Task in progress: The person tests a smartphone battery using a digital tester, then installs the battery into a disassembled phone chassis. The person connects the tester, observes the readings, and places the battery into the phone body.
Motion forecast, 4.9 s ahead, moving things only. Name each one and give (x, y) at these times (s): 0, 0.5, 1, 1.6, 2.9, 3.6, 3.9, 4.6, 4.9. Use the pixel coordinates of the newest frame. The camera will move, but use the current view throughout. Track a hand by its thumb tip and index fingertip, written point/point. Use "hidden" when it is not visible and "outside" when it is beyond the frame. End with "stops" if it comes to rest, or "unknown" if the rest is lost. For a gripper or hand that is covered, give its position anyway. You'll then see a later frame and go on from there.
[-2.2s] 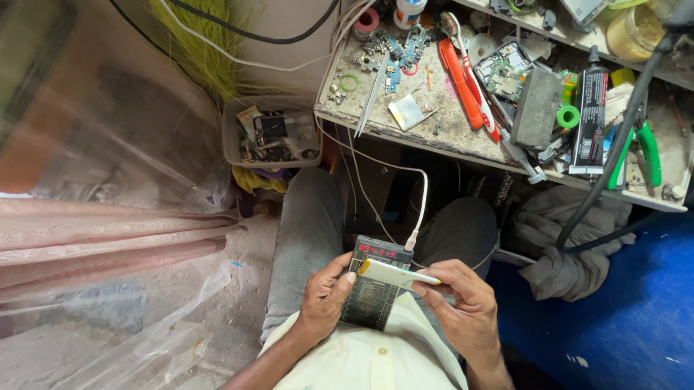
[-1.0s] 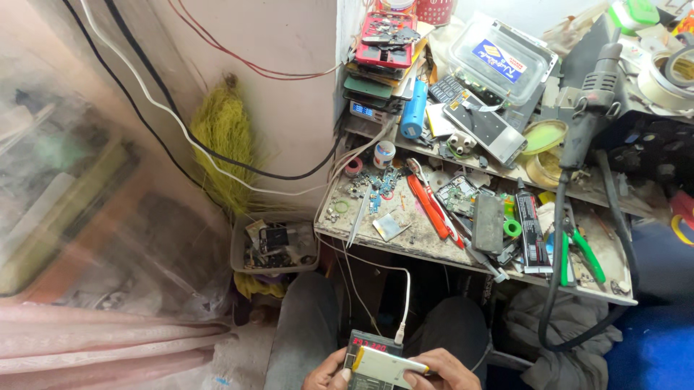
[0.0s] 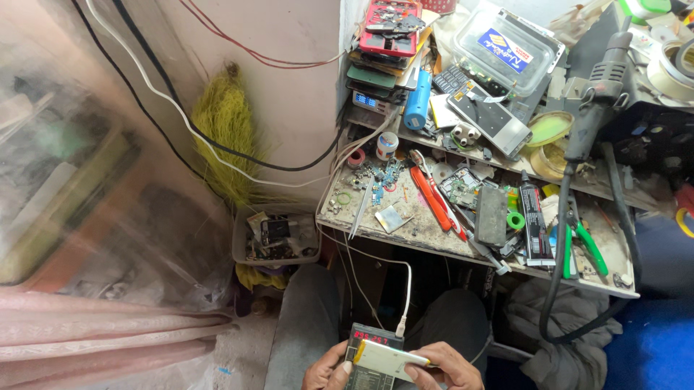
white phone battery with yellow edges: (390, 361) (390, 360) (390, 360) (390, 360) (388, 373) (381, 368) stops
black digital battery tester: (373, 362) (372, 364) (372, 364) (369, 369) (366, 389) (357, 388) stops
left hand: (348, 360)/(359, 338) (346, 362)/(359, 340) (346, 361)/(360, 340) (348, 361)/(360, 341) (344, 380)/(356, 357) (334, 375)/(345, 350) stops
right hand: (411, 364)/(410, 355) (411, 364)/(411, 356) (412, 366)/(410, 357) (412, 369)/(410, 357) (408, 385)/(410, 371) (401, 380)/(401, 366) stops

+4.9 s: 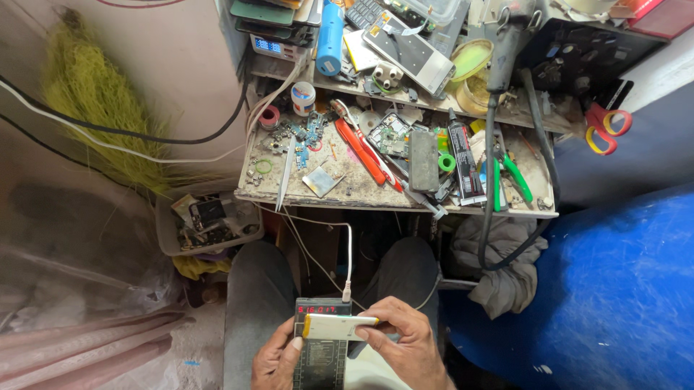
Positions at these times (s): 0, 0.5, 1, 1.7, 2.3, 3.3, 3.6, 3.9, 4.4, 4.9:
white phone battery with yellow edges: (338, 327) (339, 326) (339, 325) (348, 321) (349, 314) (326, 288) (325, 289) (323, 285) (313, 269) (314, 275)
black digital battery tester: (321, 347) (321, 346) (323, 343) (329, 343) (332, 344) (316, 321) (315, 321) (313, 317) (300, 297) (299, 300)
left hand: (297, 341)/(306, 316) (298, 340)/(305, 316) (298, 336)/(307, 315) (308, 336)/(316, 312) (315, 333)/(322, 309) (298, 308)/(308, 294) (298, 308)/(307, 294) (296, 303)/(304, 288) (283, 281)/(292, 268) (285, 283)/(294, 272)
right hand: (359, 332)/(357, 320) (360, 332)/(358, 319) (359, 330)/(359, 319) (364, 319)/(362, 294) (364, 302)/(370, 283) (415, 296)/(421, 289) (414, 301)/(420, 299) (410, 299)/(415, 299) stops

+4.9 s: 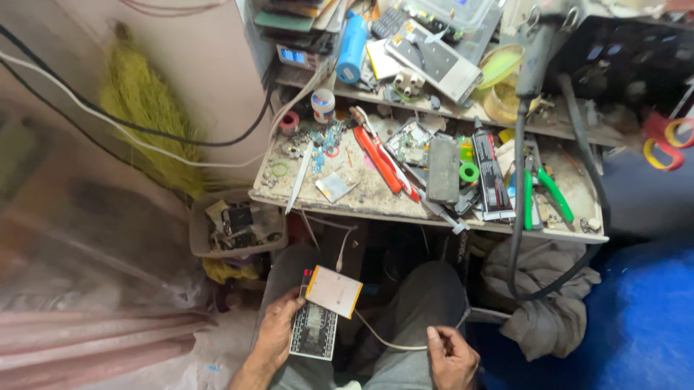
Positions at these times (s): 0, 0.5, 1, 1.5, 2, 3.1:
white phone battery with yellow edges: (334, 291) (345, 294) (348, 303) (360, 280) (360, 285) (351, 284)
black digital battery tester: (317, 316) (326, 320) (327, 331) (338, 316) (338, 320) (331, 318)
left hand: (304, 297)/(314, 286) (312, 300)/(323, 290) (311, 308)/(324, 296) (318, 290)/(333, 277) (318, 295)/(333, 280) (313, 295)/(325, 279)
right hand: (432, 329)/(435, 329) (443, 324)/(446, 324) (442, 322)/(444, 320) (384, 224)/(386, 215) (379, 214)/(383, 210) (296, 192)/(316, 159)

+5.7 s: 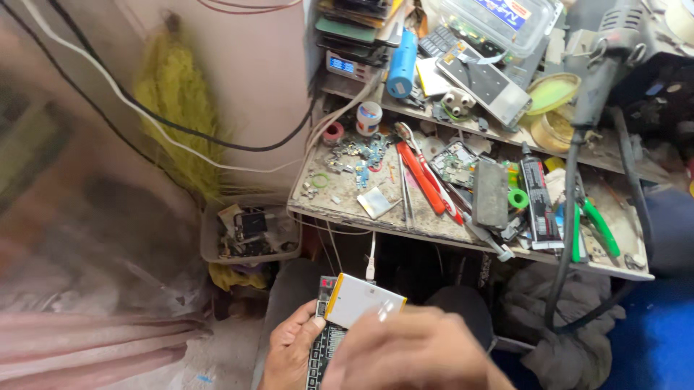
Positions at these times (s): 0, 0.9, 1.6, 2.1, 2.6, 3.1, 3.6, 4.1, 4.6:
white phone battery with yellow edges: (364, 304) (380, 301) (385, 296) (385, 328) stops
black digital battery tester: (324, 338) (357, 339) (362, 337) (362, 349) stops
left hand: (321, 320)/(334, 301) (337, 316)/(351, 300) (343, 316)/(356, 298) (337, 334)/(350, 313) (336, 339)/(348, 313) stops
right hand: (374, 362)/(355, 344) (410, 300)/(404, 286) (415, 294)/(410, 279) (419, 336)/(419, 316) (419, 342)/(419, 322) stops

